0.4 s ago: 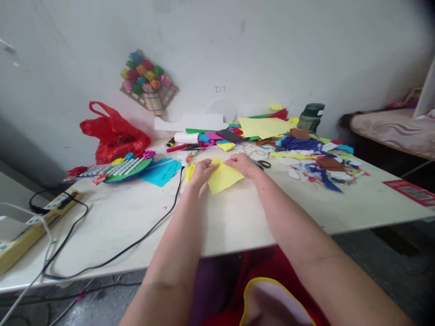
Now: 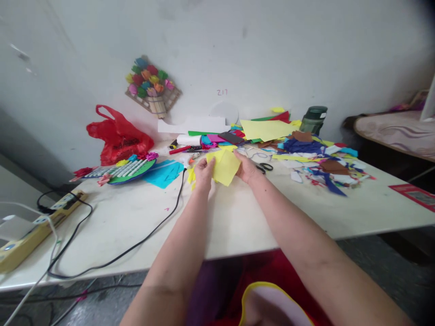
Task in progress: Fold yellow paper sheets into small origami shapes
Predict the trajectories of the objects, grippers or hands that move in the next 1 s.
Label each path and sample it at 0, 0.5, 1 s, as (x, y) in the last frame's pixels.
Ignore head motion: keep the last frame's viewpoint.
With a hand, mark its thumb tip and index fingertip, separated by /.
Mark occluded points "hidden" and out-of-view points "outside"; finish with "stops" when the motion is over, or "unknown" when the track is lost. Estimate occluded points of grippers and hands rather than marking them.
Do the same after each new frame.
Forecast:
right hand: (233, 150)/(226, 155) (225, 162)/(225, 159) (225, 166)/(225, 163)

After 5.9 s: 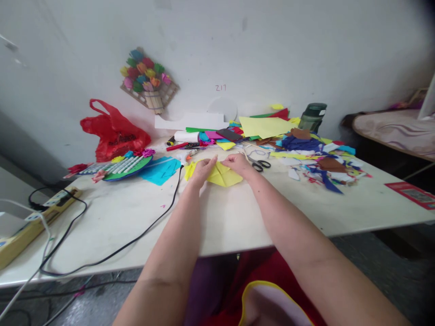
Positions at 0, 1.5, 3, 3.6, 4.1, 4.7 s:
yellow origami paper: (223, 175) (221, 172) (222, 174) (222, 176) (220, 173) (216, 159)
left hand: (217, 159)/(214, 167) (213, 158)/(211, 164) (217, 160)/(212, 167) (218, 163)/(215, 166) (215, 160)/(211, 166) (205, 154)/(203, 158)
right hand: (220, 162)/(227, 167) (222, 158)/(224, 164) (218, 163)/(225, 166) (219, 165)/(223, 167) (220, 163)/(223, 164) (233, 144)/(225, 155)

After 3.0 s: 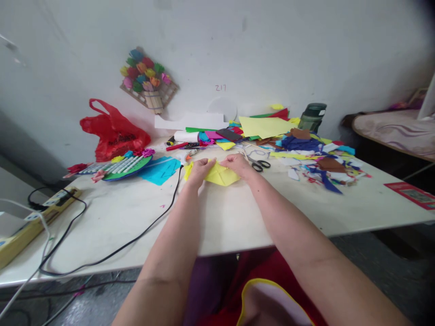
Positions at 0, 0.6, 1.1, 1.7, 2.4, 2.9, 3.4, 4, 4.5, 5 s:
yellow origami paper: (222, 174) (222, 176) (220, 173) (216, 159) (218, 158) (219, 163) (218, 167) (217, 169) stops
left hand: (217, 160)/(212, 167) (218, 163)/(214, 166) (215, 160)/(210, 166) (204, 154)/(203, 158) (210, 157)/(208, 159) (212, 160)/(208, 163) (212, 163)/(208, 165) (210, 163)/(209, 160) stops
right hand: (217, 163)/(225, 166) (218, 165)/(223, 167) (220, 163)/(223, 164) (233, 144)/(225, 155) (219, 160)/(222, 161) (221, 159)/(225, 162) (221, 160)/(226, 163) (226, 162)/(221, 159) (226, 162)/(221, 161) (221, 160)/(222, 162)

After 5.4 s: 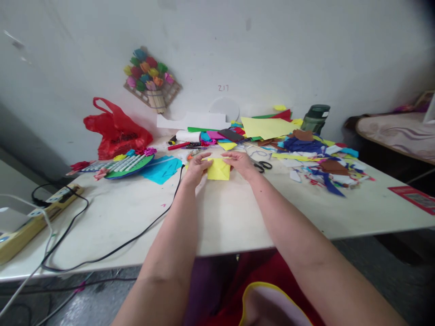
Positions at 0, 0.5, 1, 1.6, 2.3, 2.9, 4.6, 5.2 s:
left hand: (214, 162)/(211, 155) (214, 161)/(213, 159) (214, 160)/(211, 163) (212, 161)/(215, 160) (215, 163)/(214, 165) (218, 161)/(213, 168) (216, 160)/(212, 164) (214, 157)/(211, 160)
right hand: (223, 160)/(221, 156) (227, 152)/(226, 161) (223, 159)/(227, 164) (221, 161)/(224, 165) (220, 162)/(223, 166) (220, 163)/(223, 168) (224, 154)/(226, 164) (219, 159)/(226, 165)

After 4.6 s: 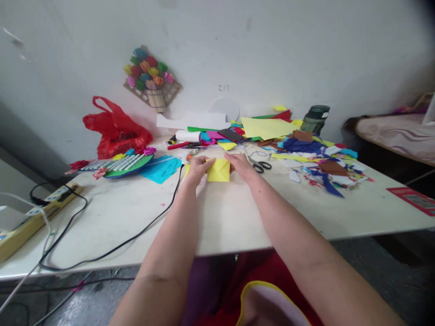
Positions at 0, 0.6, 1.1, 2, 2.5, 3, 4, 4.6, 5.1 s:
yellow origami paper: (219, 170) (217, 169) (219, 172) (217, 165) (217, 159) (215, 159) (208, 158) stops
left hand: (216, 160)/(211, 164) (213, 157)/(210, 160) (219, 162)/(214, 163) (220, 165)/(214, 164) (219, 161)/(212, 156) (217, 159)/(217, 155) (211, 159)/(209, 156) stops
right hand: (223, 154)/(225, 164) (219, 159)/(225, 165) (221, 162)/(223, 164) (223, 161)/(220, 155) (224, 157)/(222, 149) (223, 156)/(221, 148) (220, 168)/(209, 161) (215, 167)/(208, 166) (214, 165)/(209, 165)

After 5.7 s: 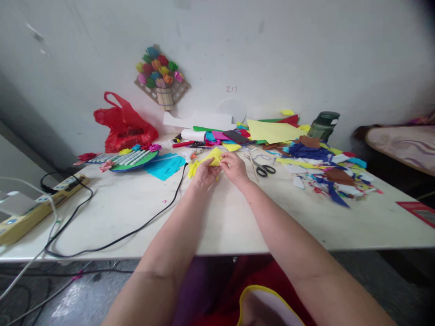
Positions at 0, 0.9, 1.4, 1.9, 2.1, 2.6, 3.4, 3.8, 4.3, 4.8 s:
yellow origami paper: (213, 158) (214, 157) (214, 155) (213, 154) (213, 154) (217, 154) (219, 154) (223, 154) (222, 155) (220, 161)
left hand: (214, 159)/(217, 155) (220, 159)/(221, 157) (215, 156)/(215, 153) (215, 155)/(215, 152) (215, 155)/(215, 152) (220, 157)/(219, 155) (219, 156)/(219, 158) (216, 153)/(216, 163) (212, 153)/(216, 160) (218, 161)/(216, 164)
right hand: (221, 163)/(219, 165) (223, 161)/(222, 164) (234, 150)/(235, 151) (223, 159)/(223, 163) (223, 160)/(225, 164) (219, 159)/(221, 161) (221, 161)/(222, 161) (223, 159)/(224, 160) (223, 159)/(225, 161) (220, 165)/(225, 168)

